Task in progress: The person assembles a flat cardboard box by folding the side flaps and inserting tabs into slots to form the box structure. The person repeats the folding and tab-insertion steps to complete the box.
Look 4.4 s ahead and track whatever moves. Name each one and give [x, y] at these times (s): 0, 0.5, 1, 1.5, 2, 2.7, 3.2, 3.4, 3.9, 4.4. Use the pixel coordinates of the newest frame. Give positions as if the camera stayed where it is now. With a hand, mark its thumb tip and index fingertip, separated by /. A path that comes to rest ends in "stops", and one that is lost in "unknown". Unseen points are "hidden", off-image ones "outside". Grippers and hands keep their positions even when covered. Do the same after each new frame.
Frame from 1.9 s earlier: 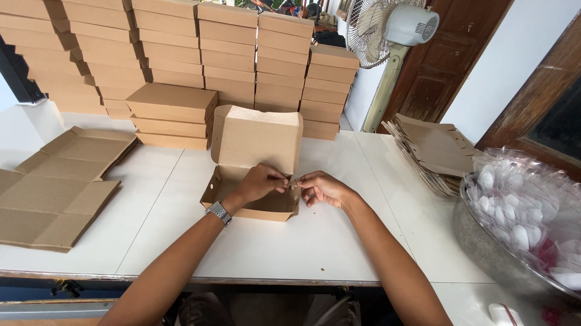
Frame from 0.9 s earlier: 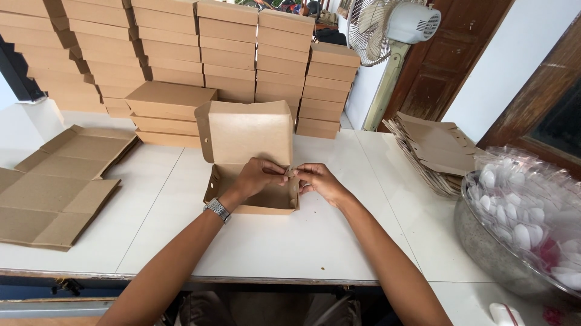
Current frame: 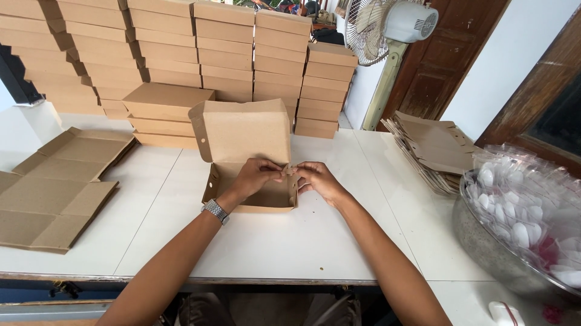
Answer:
brown cardboard box with hinged lid: [249, 163] [249, 162] [249, 162] [249, 162] [247, 163] [251, 164] [255, 166] [255, 165] [256, 165] [276, 167]
left hand: [286, 176]/[284, 170] [285, 176]/[285, 170] [288, 178]/[287, 171] [284, 182]/[286, 169] [283, 185]/[288, 170] [285, 182]/[290, 173] [289, 187]/[291, 176] [289, 187]/[293, 179] [289, 185]/[294, 178] [258, 150]/[266, 146]
right hand: [292, 170]/[289, 173] [292, 170]/[289, 174] [293, 171]/[289, 175] [291, 175]/[291, 177] [289, 175]/[290, 179] [290, 172]/[287, 181] [299, 181]/[296, 184] [298, 179]/[296, 182] [294, 179]/[293, 182] [308, 175]/[311, 175]

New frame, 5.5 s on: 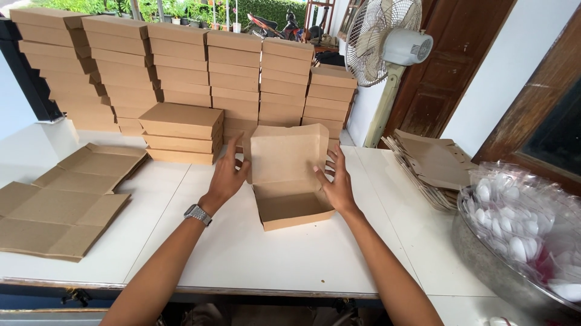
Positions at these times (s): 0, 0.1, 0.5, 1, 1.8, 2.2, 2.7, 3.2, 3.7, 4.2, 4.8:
brown cardboard box with hinged lid: [289, 180] [289, 181] [287, 185] [286, 187] [285, 186] [293, 171] [283, 178] [271, 182] stops
left hand: [244, 161]/[241, 134] [246, 158]/[248, 137] [254, 155]/[255, 138] [253, 152]/[250, 150] [250, 155]/[252, 141] [253, 156]/[248, 148] [269, 161]/[252, 148] [260, 156]/[263, 149] [250, 158]/[255, 153] [236, 154]/[239, 140] [244, 171]/[228, 140]
right hand: [317, 170]/[338, 146] [316, 171]/[337, 146] [318, 163]/[323, 142] [325, 156]/[328, 163] [324, 160]/[330, 146] [341, 155]/[343, 153] [307, 183]/[316, 183] [299, 200]/[304, 207] [314, 186]/[316, 188] [312, 192]/[310, 183] [315, 195]/[314, 181]

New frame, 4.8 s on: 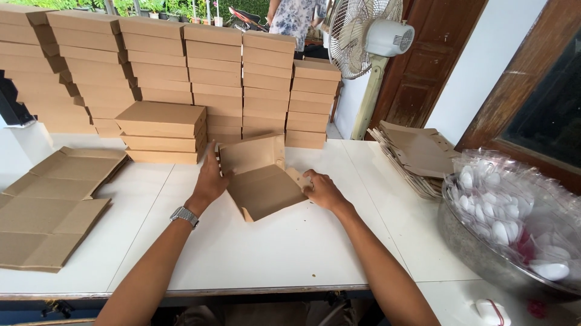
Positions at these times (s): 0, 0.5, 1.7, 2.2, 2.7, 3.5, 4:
brown cardboard box with hinged lid: [260, 178] [261, 180] [252, 180] [247, 180] [245, 179] stops
left hand: [231, 171]/[213, 140] [283, 198]/[276, 193] [285, 210]/[279, 209] [281, 206]/[281, 211] [283, 204]/[283, 203] [282, 198]/[281, 189] [281, 206]/[275, 201]
right hand: [305, 192]/[303, 178] [296, 192]/[301, 183] [288, 205]/[287, 201] [295, 204]/[291, 195] [289, 204]/[285, 192] [287, 192]/[285, 183] [284, 200]/[281, 190]

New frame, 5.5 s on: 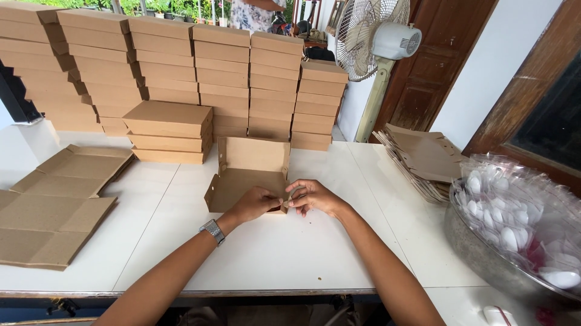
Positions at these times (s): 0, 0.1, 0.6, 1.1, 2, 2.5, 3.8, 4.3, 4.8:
brown cardboard box with hinged lid: [251, 177] [250, 177] [250, 176] [250, 177] [251, 180] [252, 180] [279, 174] [282, 169] [275, 177]
left hand: [281, 203]/[280, 202] [281, 204]/[283, 202] [286, 209]/[288, 200] [280, 204]/[282, 202] [277, 211]/[283, 208] [278, 213]/[282, 210] [232, 168]/[244, 163] [243, 154]/[252, 147] [243, 146]/[236, 138]
right hand: [290, 206]/[286, 192] [290, 207]/[286, 192] [288, 204]/[285, 191] [291, 201]/[288, 190] [288, 208]/[283, 197] [282, 210]/[280, 203] [352, 148]/[336, 154] [305, 169]/[322, 147] [307, 165]/[313, 143]

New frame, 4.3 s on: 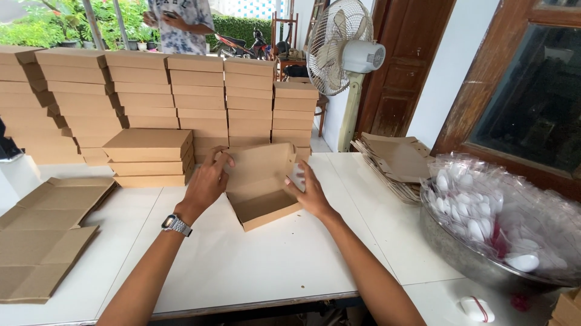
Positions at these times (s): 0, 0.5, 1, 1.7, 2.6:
brown cardboard box with hinged lid: [262, 185] [256, 193] [246, 196] [245, 199] [236, 190]
left hand: [222, 173]/[231, 166] [222, 166]/[214, 159] [210, 163]/[209, 161] [233, 172]/[225, 166] [257, 181]/[247, 177]
right hand: [285, 182]/[301, 160] [286, 179]/[291, 157] [287, 176]/[287, 165] [280, 184]/[280, 173] [275, 190]/[269, 178]

